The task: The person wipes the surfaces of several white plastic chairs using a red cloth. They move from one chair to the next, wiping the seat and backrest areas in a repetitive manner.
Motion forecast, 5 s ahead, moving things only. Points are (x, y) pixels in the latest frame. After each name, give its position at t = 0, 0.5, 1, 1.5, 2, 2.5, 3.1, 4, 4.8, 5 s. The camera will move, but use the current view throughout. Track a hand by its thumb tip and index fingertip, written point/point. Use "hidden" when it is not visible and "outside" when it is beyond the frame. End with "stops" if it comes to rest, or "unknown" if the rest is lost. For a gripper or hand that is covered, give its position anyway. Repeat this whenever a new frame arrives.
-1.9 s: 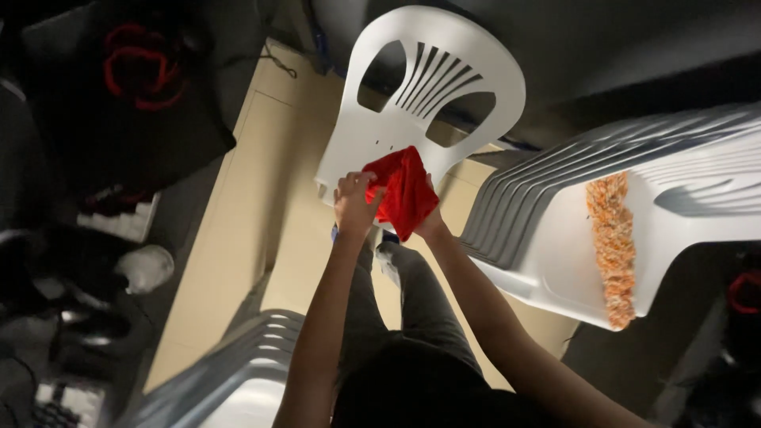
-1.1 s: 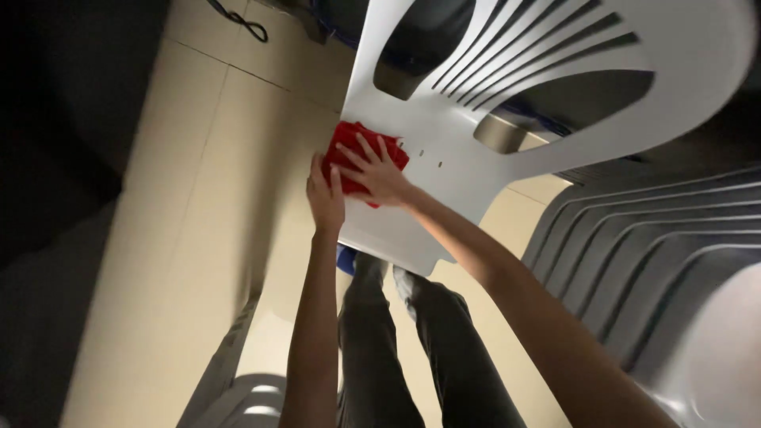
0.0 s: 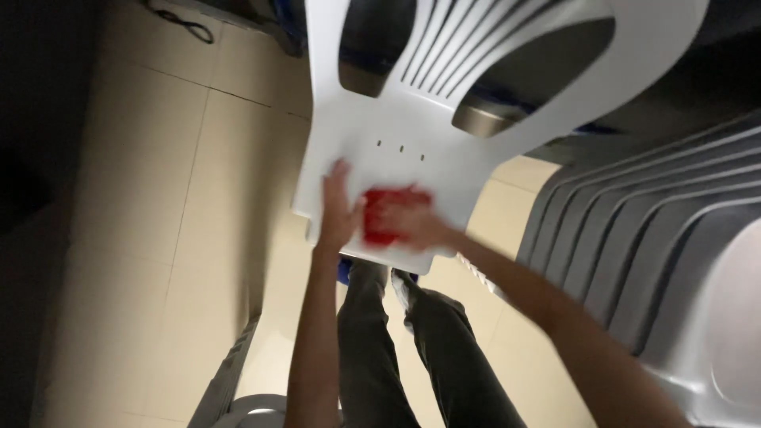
red cloth: (395, 215) (415, 230) (453, 131) (382, 77) (351, 102) outside (511, 48) (507, 70) (430, 49) (434, 83)
left hand: (361, 193)/(340, 163) (403, 201)/(384, 168) (408, 209)/(393, 175) (320, 125)/(313, 102) (262, 41)/(303, 17) outside (491, 33)/outside (452, 80)/(453, 49) (410, 59)/(385, 20) (397, 66)/(393, 43)
right hand: (392, 243)/(376, 223) (404, 255)/(398, 225) (423, 153)/(429, 119) (383, 114)/(378, 81) (345, 127)/(322, 116) (372, 23)/outside (489, 77)/(481, 40) (469, 106)/(468, 68) (426, 84)/(394, 73) (415, 103)/(404, 86)

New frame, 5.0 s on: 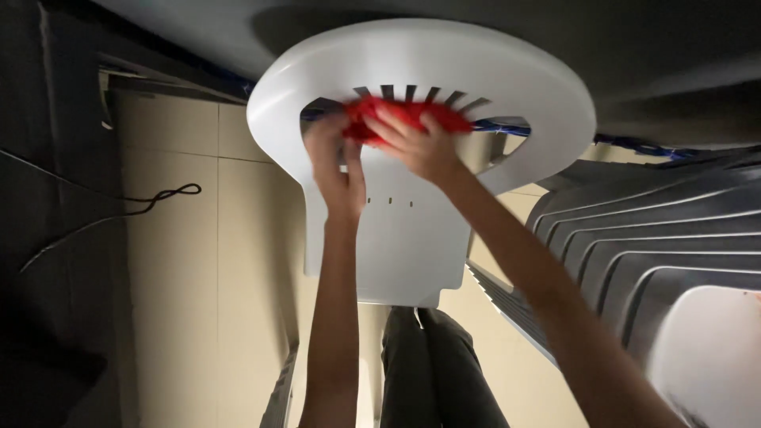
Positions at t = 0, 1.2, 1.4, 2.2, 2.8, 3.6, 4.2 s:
red cloth: (404, 120) (480, 259) (496, 251) (510, 274) (559, 376) outside outside
white plastic chair: (392, 176) (392, 176) (452, 257) (439, 268) outside outside outside
left hand: (348, 136)/(339, 114) (387, 281)/(375, 267) (376, 271)/(345, 259) (356, 290)/(328, 289) outside outside outside
right hand: (390, 143)/(373, 131) (470, 275)/(469, 255) (479, 260)/(506, 235) (497, 278)/(500, 262) (536, 395)/(532, 365) outside outside

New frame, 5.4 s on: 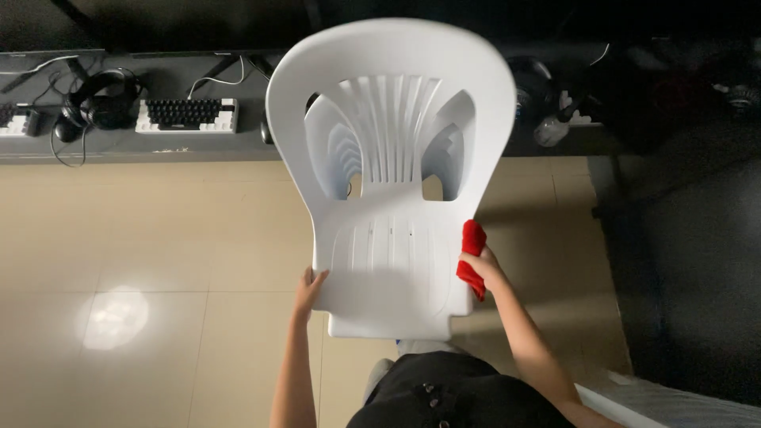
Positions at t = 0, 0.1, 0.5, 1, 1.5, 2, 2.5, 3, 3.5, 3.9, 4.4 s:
red cloth: (472, 258) (471, 253) (408, 259) (452, 236) (529, 201) (559, 146) (560, 120) (511, 130) (496, 127) (533, 123) (616, 144)
white plastic chair: (391, 202) (392, 204) (392, 130) stops
clear spray bottle with black nozzle: (552, 130) (552, 130) (552, 130) (552, 130) (552, 130) (552, 130) (552, 130) (552, 130) (535, 82) (599, 167) (631, 243)
left hand: (327, 270)/(323, 267) (329, 276)/(319, 269) (368, 296)/(364, 281) (444, 258)/(427, 235) (526, 170)/(519, 166) (598, 116)/(587, 119) (549, 85)/(537, 90) (497, 119)/(504, 125) (478, 114)/(481, 122) (517, 103)/(522, 113) (616, 123)/(612, 129)
right hand: (461, 254)/(466, 243) (460, 252)/(468, 240) (410, 266)/(410, 239) (465, 241)/(454, 226) (536, 211)/(556, 195) (568, 139)/(553, 145) (601, 117)/(562, 117) (532, 119)/(526, 103) (536, 62)/(557, 45) (592, 138)/(586, 132) (637, 205)/(637, 202)

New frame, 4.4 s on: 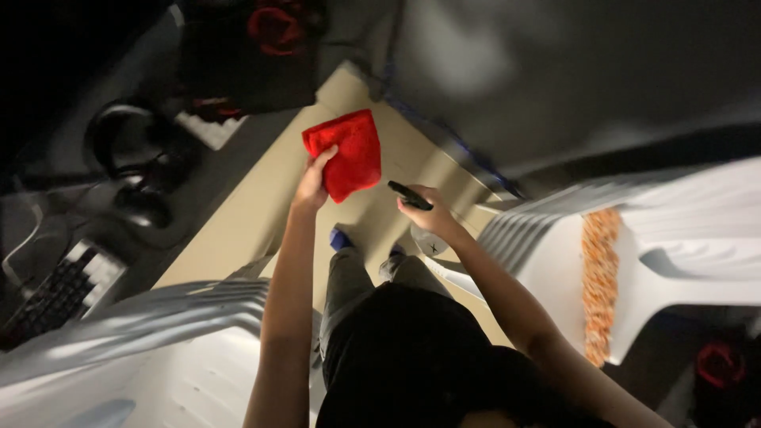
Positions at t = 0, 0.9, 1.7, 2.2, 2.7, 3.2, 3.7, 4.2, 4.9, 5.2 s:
red cloth: (345, 155) (388, 153) (342, 155) (280, 205) (270, 212) (270, 203) (349, 208) (465, 293) (503, 284) (506, 303)
clear spray bottle with black nozzle: (423, 226) (464, 236) (417, 208) (308, 159) (212, 147) (195, 165) stops
orange fluffy duster: (601, 283) (601, 283) (601, 283) (601, 283) (601, 283) (601, 283) (601, 283) (601, 283) (602, 280) (550, 280)
left hand: (327, 145)/(332, 140) (388, 166)/(388, 161) (351, 157)/(348, 150) (273, 195)/(259, 183) (239, 204)/(231, 197) (232, 201)/(232, 191) (335, 203)/(330, 179) (491, 286)/(492, 284) (524, 294)/(515, 279) (534, 287)/(525, 278)
right hand: (399, 205)/(398, 201) (445, 210)/(441, 209) (395, 196)/(387, 191) (292, 170)/(289, 136) (190, 156)/(183, 116) (252, 169)/(259, 152) (363, 204)/(361, 188) (522, 309)/(523, 292) (564, 338)/(570, 340) (546, 349)/(540, 346)

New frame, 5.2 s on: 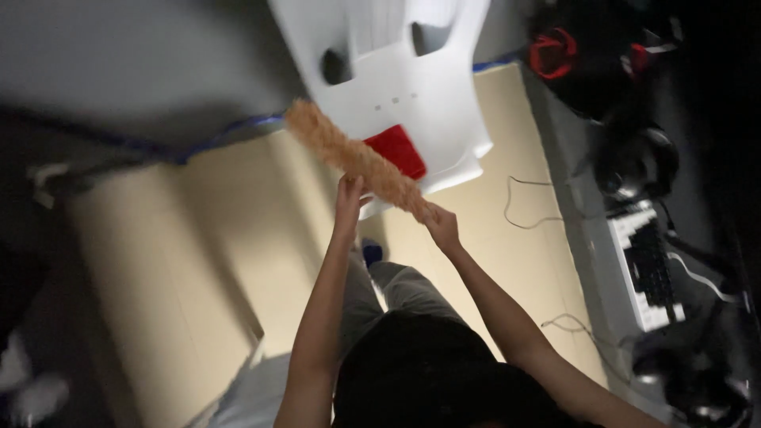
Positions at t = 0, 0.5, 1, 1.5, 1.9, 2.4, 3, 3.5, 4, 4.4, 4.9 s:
red cloth: (396, 152) (396, 152) (396, 152) (396, 152) (396, 152) (396, 152) (338, 159) (382, 145) (382, 170) (377, 223) (403, 154)
orange fluffy duster: (359, 162) (276, 306) outside outside outside outside hidden hidden hidden hidden hidden
left hand: (357, 180)/(353, 172) (271, 329)/(272, 321) outside outside (268, 399)/(268, 387) (338, 270)/(340, 264) (314, 214)/(306, 206) (344, 217)/(340, 205) (349, 213)/(339, 197) (355, 214)/(346, 195) (361, 212)/(357, 195)
right hand: (423, 209)/(422, 208) (335, 286)/(326, 272) outside outside (268, 388)/(246, 377) (356, 234)/(360, 205) (315, 175)/(316, 148) (366, 169)/(361, 143) (373, 190)/(366, 167) (365, 238)/(363, 218) (390, 177)/(388, 153)

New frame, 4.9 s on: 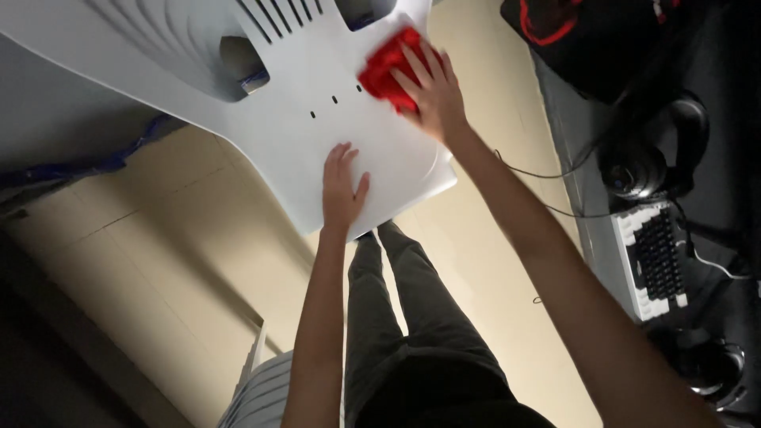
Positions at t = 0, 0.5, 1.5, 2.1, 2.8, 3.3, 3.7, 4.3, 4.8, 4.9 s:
red cloth: (397, 69) (341, 182) outside outside (398, 40) outside (259, 15) outside (293, 133) (318, 166)
left hand: (367, 177)/(356, 152) (317, 175)/(304, 159) (62, 255)/(19, 220) outside (378, 101)/(367, 56) outside (243, 82)/(211, 48) (139, 85)/(3, 46) (289, 151)/(272, 130) (288, 155)/(278, 140)
right hand: (398, 111)/(391, 71) (343, 199)/(334, 170) (61, 215)/outside outside (410, 77)/(390, 47) outside (296, 46)/(255, 37) (50, 25)/outside (322, 167)/(298, 147) (352, 194)/(318, 182)

